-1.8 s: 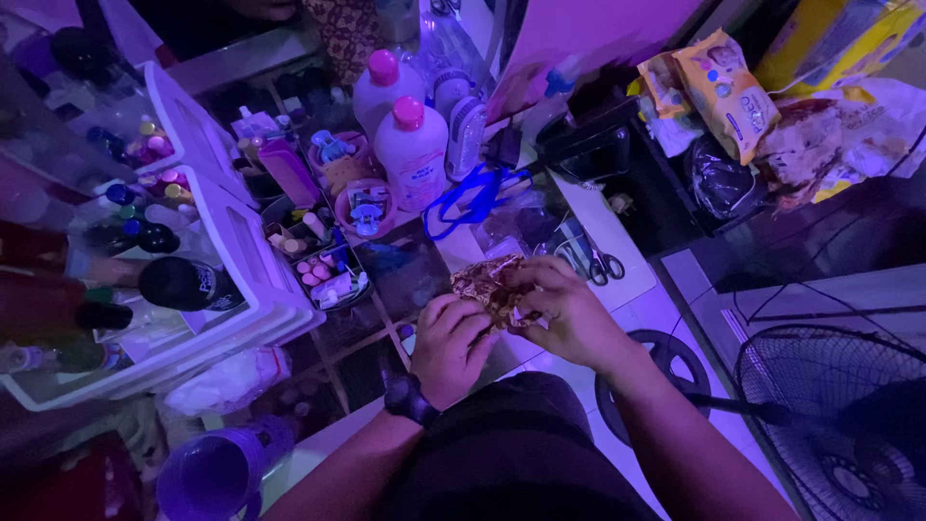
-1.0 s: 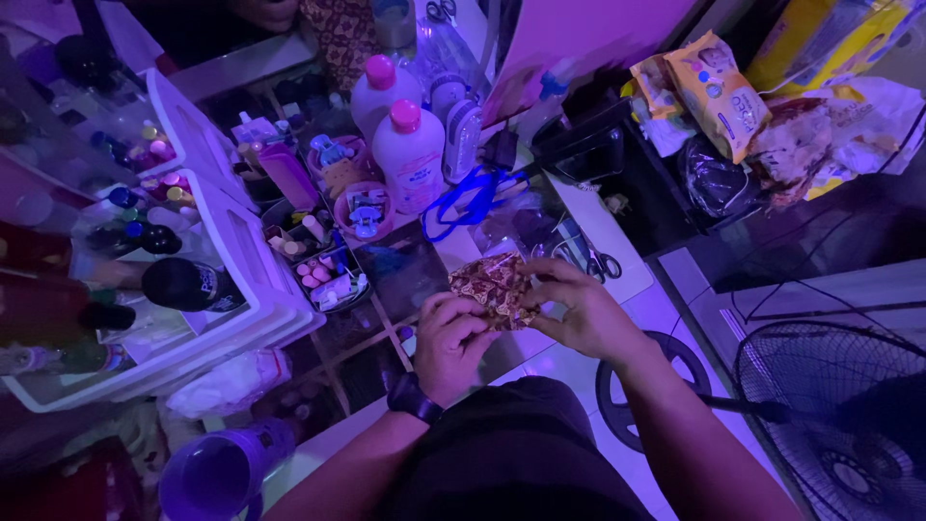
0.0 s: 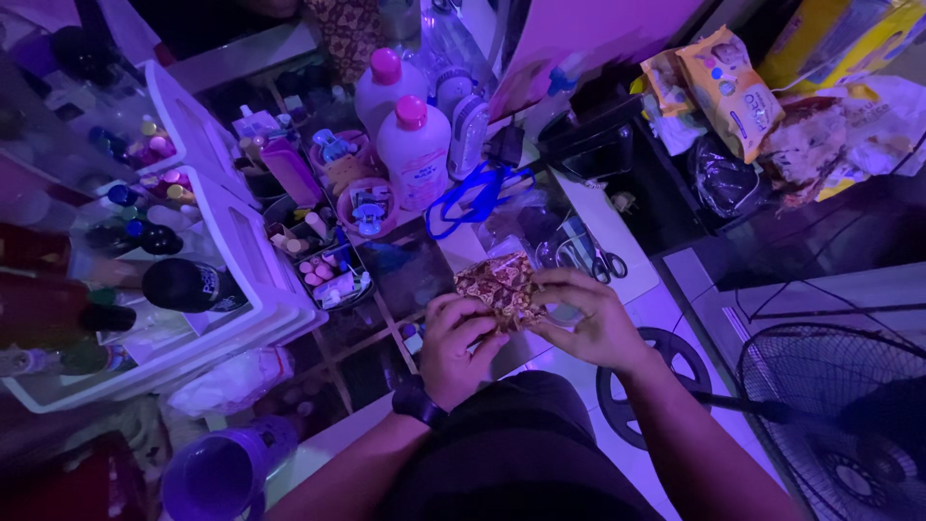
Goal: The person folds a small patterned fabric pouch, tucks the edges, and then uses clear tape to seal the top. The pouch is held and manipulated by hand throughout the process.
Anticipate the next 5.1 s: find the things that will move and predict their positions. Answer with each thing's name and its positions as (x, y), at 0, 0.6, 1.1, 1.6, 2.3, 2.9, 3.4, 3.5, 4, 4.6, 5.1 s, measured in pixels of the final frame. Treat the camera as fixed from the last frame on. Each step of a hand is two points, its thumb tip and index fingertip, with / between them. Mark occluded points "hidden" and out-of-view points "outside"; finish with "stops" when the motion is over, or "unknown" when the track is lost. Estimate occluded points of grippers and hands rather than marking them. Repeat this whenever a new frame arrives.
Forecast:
small brown patterned pouch: (498, 289) (498, 294) (496, 292) (497, 288) (508, 281) (514, 281) (515, 281) (514, 281) (511, 278) (527, 281) (542, 309)
left hand: (502, 340)/(491, 325) (505, 344)/(500, 316) (507, 339)/(503, 319) (527, 368)/(532, 322) (526, 329)/(522, 326) (531, 328)/(522, 327) (534, 333)/(523, 325) (532, 333)/(522, 327) (534, 329)/(528, 329) (528, 343)/(525, 331) (527, 337)/(528, 328)
right hand: (534, 328)/(532, 302) (539, 333)/(524, 309) (535, 328)/(536, 311) (540, 334)/(543, 316) (539, 332)/(540, 315) (539, 333)/(538, 315) (538, 332)/(539, 317) (538, 332)/(540, 318) (544, 334)/(541, 314) (544, 336)/(546, 321) (543, 337)/(545, 320)

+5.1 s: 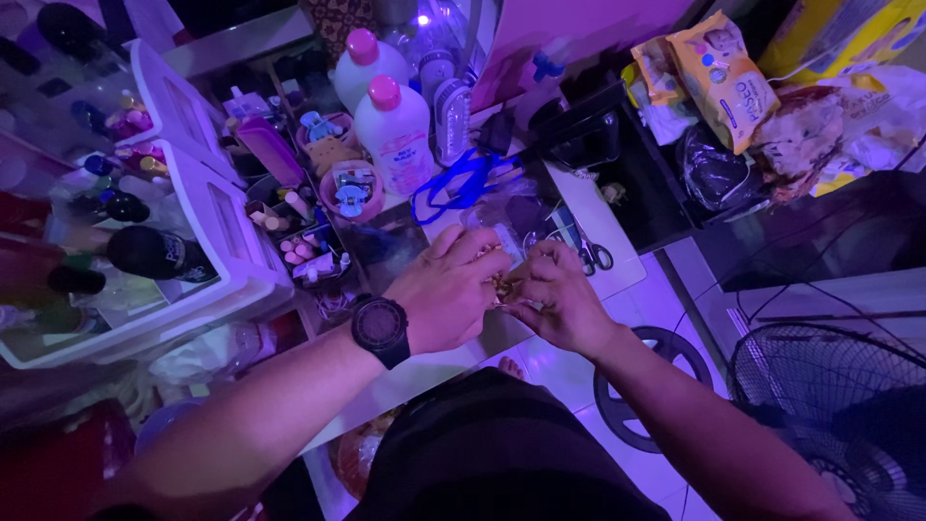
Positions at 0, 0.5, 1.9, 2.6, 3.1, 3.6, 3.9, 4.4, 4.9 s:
small brown patterned pouch: (501, 285) (495, 282) (467, 271) (462, 269) (463, 276) (461, 283) stops
left hand: (480, 310)/(483, 302) (476, 312)/(481, 295) (460, 316)/(453, 307) (463, 318)/(458, 304) (434, 270)/(435, 247) (447, 267)/(448, 252) stops
right hand: (504, 315)/(506, 298) (507, 315)/(509, 301) (502, 311)/(505, 296) (487, 314)/(489, 298) (492, 323)/(493, 300) (454, 266)/(453, 230) (468, 265)/(459, 238) (476, 266)/(465, 245) (483, 269)/(458, 252)

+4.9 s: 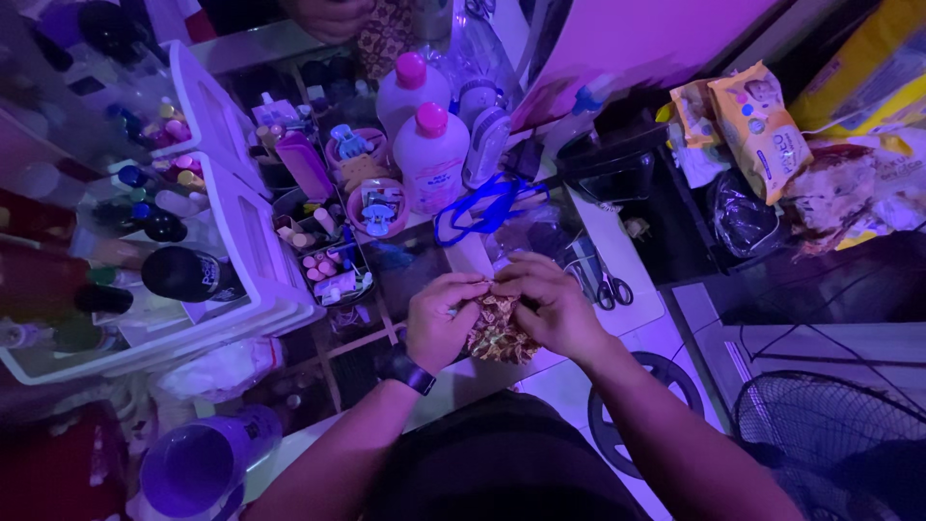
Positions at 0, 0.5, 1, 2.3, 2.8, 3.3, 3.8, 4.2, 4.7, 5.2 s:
small brown patterned pouch: (496, 326) (500, 328) (502, 328) (498, 300) stops
left hand: (473, 302)/(483, 286) (477, 310)/(483, 289) (480, 319)/(484, 292) (496, 343)/(488, 329) (500, 333)/(493, 324) (498, 334)/(493, 327) (497, 342)/(488, 333) (494, 336)/(486, 330) stops
right hand: (519, 305)/(497, 288) (518, 318)/(503, 303) (520, 315)/(502, 300) (519, 345)/(518, 330) (511, 340)/(513, 294) (507, 338)/(510, 326) (513, 332)/(517, 323) (516, 344)/(514, 318) (515, 338)/(525, 328) (522, 348)/(515, 315)

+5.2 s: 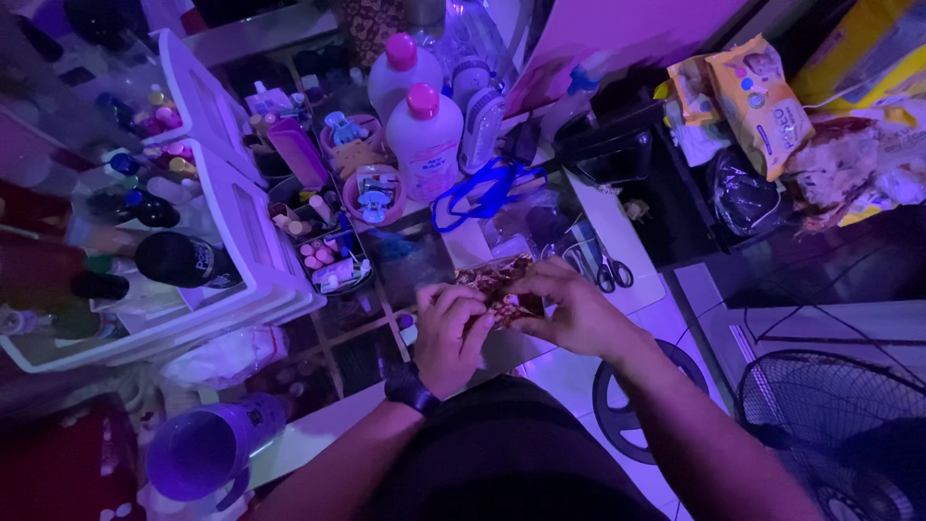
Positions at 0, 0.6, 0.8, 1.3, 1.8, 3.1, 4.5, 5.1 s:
small brown patterned pouch: (499, 288) (496, 286) (495, 287) (492, 288) (492, 287) (488, 292) (480, 291) (492, 291)
left hand: (488, 318)/(481, 313) (490, 317)/(482, 309) (489, 313)/(482, 309) (490, 313)/(483, 308) (491, 308)/(443, 269) (493, 307)/(468, 262) (479, 302)/(464, 272) (484, 310)/(481, 294)
right hand: (518, 330)/(510, 298) (512, 323)/(528, 310) (509, 324)/(526, 311) (508, 311)/(521, 304) (507, 308)/(521, 301) (518, 293)/(499, 269) (502, 315)/(488, 293) (507, 317)/(497, 300)

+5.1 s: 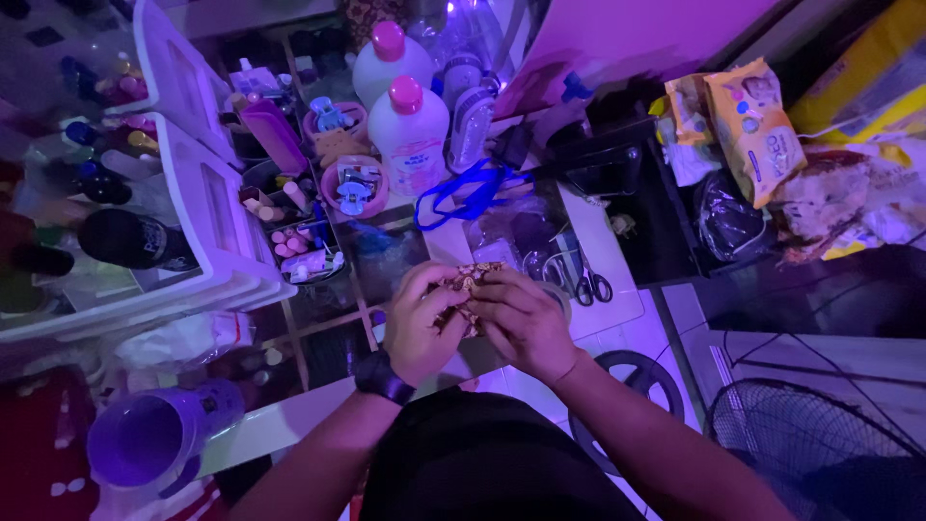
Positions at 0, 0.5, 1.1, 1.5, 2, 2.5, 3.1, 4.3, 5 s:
small brown patterned pouch: (469, 292) (467, 293) (477, 303) (477, 304) (488, 301) (491, 294) (482, 295) (483, 296) (471, 298)
left hand: (460, 311)/(458, 295) (468, 329)/(463, 301) (464, 348)/(466, 314) (465, 344)/(467, 318) (473, 340)/(475, 298) (480, 333)/(482, 290) (499, 354)/(479, 295) (485, 354)/(490, 293) (460, 315)/(452, 257)
right hand: (482, 321)/(473, 303) (480, 331)/(472, 309) (490, 341)/(502, 264) (492, 341)/(484, 279) (507, 346)/(503, 299) (530, 410)/(529, 379) (486, 307)/(511, 305) (497, 311)/(510, 305) (496, 313)/(509, 306)

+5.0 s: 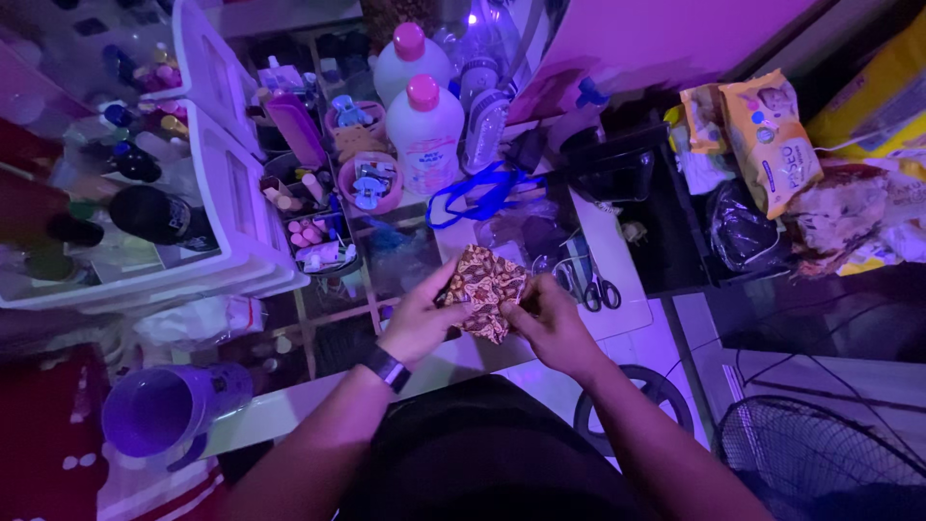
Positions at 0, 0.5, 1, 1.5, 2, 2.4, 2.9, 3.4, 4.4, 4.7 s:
small brown patterned pouch: (483, 292) (487, 293) (484, 297) (485, 303) (484, 301) (479, 302) (477, 306) (474, 308) (481, 304) (498, 309)
left hand: (472, 308)/(466, 252) (466, 297)/(459, 241) (479, 295)/(463, 244) (487, 298)/(459, 271) (471, 303)/(459, 256) (447, 287)/(450, 269) (454, 286)/(455, 275) (465, 297)/(465, 263) (471, 331)/(445, 279) (496, 326)/(493, 293)
right hand: (507, 307)/(520, 302) (511, 307)/(523, 300) (508, 304)/(519, 269) (516, 299)/(517, 266) (517, 300)/(510, 276) (488, 301)/(501, 294) (482, 297)/(496, 286) (479, 297)/(492, 288) (492, 317)/(530, 283) (500, 349)/(518, 301)

